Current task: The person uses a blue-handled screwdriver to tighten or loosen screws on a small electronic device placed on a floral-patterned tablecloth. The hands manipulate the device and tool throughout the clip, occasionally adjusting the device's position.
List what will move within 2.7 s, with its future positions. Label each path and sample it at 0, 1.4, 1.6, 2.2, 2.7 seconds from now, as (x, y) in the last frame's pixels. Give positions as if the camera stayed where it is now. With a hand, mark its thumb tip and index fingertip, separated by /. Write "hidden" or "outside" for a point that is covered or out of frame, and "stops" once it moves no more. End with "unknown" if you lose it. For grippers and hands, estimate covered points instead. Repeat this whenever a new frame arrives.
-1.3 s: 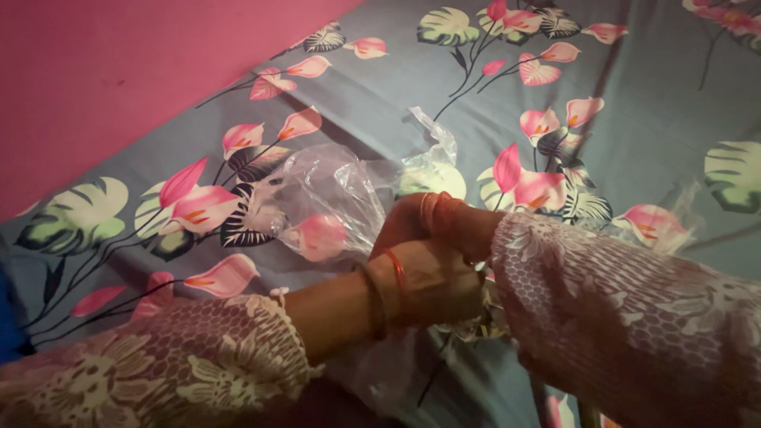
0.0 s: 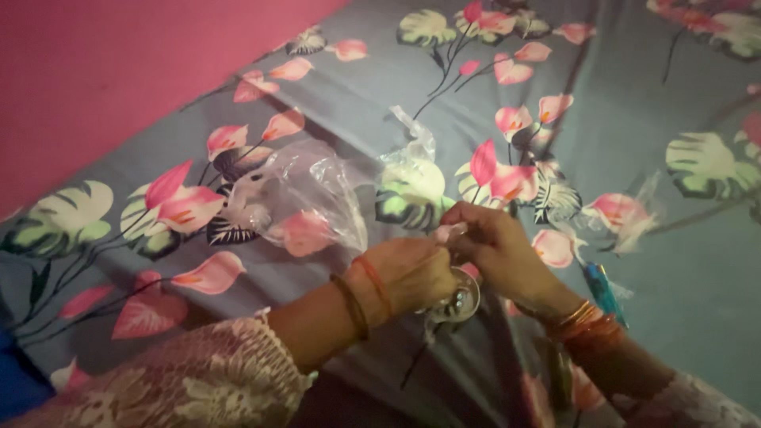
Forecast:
round white electronic device with exposed circuit: (455, 297) (446, 273) (454, 274) (472, 256) (469, 263)
small pale pink plastic casing: (449, 234) (390, 270) (382, 269) hidden hidden
left hand: (441, 281)/(433, 285) (435, 312)/(428, 304) (434, 308)/(428, 306) (426, 258)/(422, 254) (429, 263)/(427, 258)
right hand: (446, 237)/(445, 237) (453, 285)/(459, 273) (469, 291)/(465, 280) (453, 333)/(457, 328) (434, 342)/(433, 326)

